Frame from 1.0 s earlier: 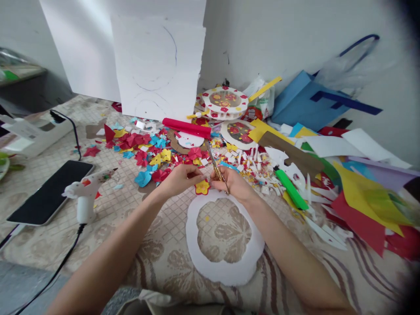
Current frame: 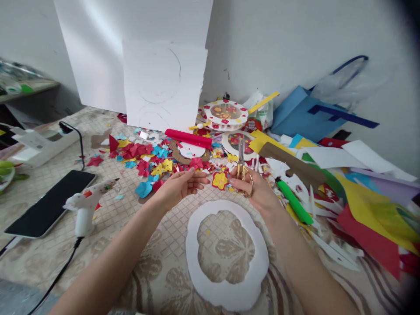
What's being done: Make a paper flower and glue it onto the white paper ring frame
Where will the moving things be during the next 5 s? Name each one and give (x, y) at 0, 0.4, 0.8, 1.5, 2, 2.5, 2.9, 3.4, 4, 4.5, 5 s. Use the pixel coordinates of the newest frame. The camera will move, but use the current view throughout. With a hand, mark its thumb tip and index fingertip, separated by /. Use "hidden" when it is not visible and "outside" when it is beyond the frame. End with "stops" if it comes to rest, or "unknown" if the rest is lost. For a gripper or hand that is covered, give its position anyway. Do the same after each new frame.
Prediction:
gold-handled scissors: (241, 163) (255, 157) (257, 157) (253, 158) (250, 160) (244, 163) (237, 168) (237, 168) (242, 177) (238, 173) (233, 180)
yellow and red paper flower: (220, 180) (230, 175) (232, 174) (228, 176) (226, 178) (222, 180) (216, 184) (215, 181) (212, 177) (216, 192) (214, 195)
left hand: (198, 170)/(206, 176) (205, 181)/(200, 185) (202, 174)/(200, 183) (209, 183)/(208, 181) (205, 186)/(203, 187) (207, 179)/(203, 186) (213, 185)/(210, 188) (212, 184)/(209, 184) (207, 181)/(206, 180) (214, 192)/(210, 193) (214, 191)/(209, 195)
right hand: (229, 180)/(232, 177) (239, 175)/(244, 172) (242, 174)/(246, 171) (239, 176)/(242, 173) (236, 177)/(239, 174) (232, 180)/(235, 176) (226, 184)/(229, 180) (223, 183)/(227, 178) (240, 182)/(230, 186) (224, 188)/(227, 185) (221, 192)/(224, 189)

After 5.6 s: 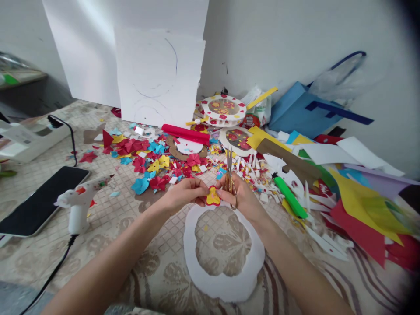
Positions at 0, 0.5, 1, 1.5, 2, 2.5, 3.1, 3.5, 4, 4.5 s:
yellow and red paper flower: (213, 197) (213, 200) (212, 197) (212, 198) (213, 198) (212, 195) (213, 198) (212, 196) (212, 190) (212, 184)

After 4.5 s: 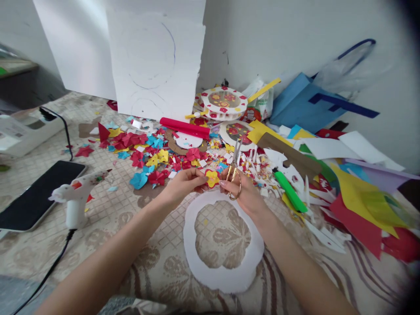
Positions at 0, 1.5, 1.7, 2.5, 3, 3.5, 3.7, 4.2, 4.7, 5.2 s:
gold-handled scissors: (234, 167) (237, 194) (231, 203) stops
yellow and red paper flower: (212, 179) (210, 170) stops
right hand: (220, 182)/(224, 177) (236, 199)/(231, 207) (228, 210)/(232, 221) stops

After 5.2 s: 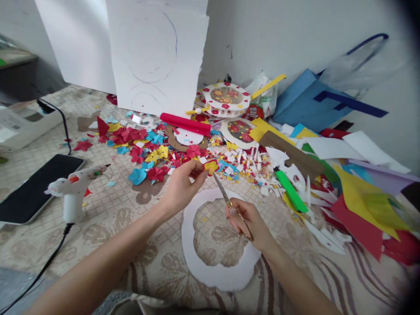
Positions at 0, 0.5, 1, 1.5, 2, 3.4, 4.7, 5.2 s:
gold-handled scissors: (229, 204) (229, 203) (229, 202) (229, 202) (229, 202) (243, 185) (228, 174) (228, 174)
yellow and red paper flower: (211, 167) (211, 167) (211, 167) (211, 167) (212, 168) (218, 184) (212, 181) (211, 181)
left hand: (207, 173)/(204, 176) (207, 173)/(204, 176) (208, 174)/(205, 176) (208, 174)/(205, 176) (208, 174)/(205, 176) (215, 185)/(212, 188) (213, 179)/(211, 170) (212, 176)/(211, 176)
right hand: (227, 207)/(231, 220) (227, 207)/(231, 219) (226, 206)/(231, 219) (226, 206)/(232, 220) (228, 206)/(232, 219) (232, 192)/(232, 196) (219, 185)/(220, 185) (219, 184)/(220, 187)

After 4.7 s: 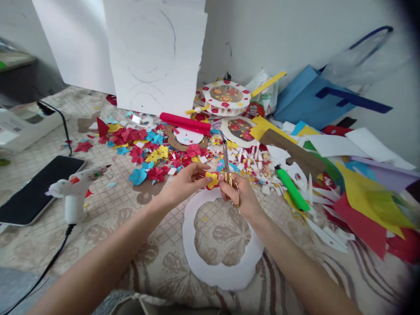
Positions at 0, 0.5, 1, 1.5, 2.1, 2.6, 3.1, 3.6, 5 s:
left hand: (213, 178)/(211, 170) (213, 175)/(211, 175) (212, 177)/(210, 178) (213, 175)/(210, 178) (212, 183)/(209, 186) (213, 186)/(210, 190) (211, 177)/(209, 184) (212, 181)/(209, 187) (213, 178)/(207, 187)
right hand: (220, 184)/(220, 184) (220, 184)/(221, 187) (218, 185)/(220, 189) (223, 180)/(225, 186) (220, 179)/(225, 183) (224, 177)/(227, 184) (222, 181)/(227, 189) (218, 179)/(223, 185) (225, 180)/(227, 184)

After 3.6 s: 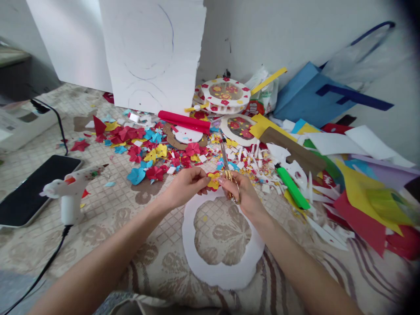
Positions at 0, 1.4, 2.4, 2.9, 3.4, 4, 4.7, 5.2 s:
gold-handled scissors: (228, 171) (234, 169) (245, 166) (240, 168) (238, 171) (236, 190) (234, 193) (246, 176)
yellow and red paper flower: (213, 181) (216, 178) (225, 171) (219, 176) (213, 172) (207, 166) (204, 168) (217, 182)
left hand: (212, 180)/(208, 186) (212, 177)/(207, 186) (177, 154)/(182, 149) (214, 177)/(213, 180) (210, 175)/(207, 180) (204, 170)/(197, 173) (202, 171)/(196, 172) (214, 184)/(207, 186)
right hand: (217, 178)/(222, 184) (225, 178)/(226, 183) (235, 172)/(237, 178) (228, 177)/(233, 186) (233, 173)/(228, 184) (232, 194)/(234, 205) (230, 199)/(235, 209) (235, 184)/(234, 188)

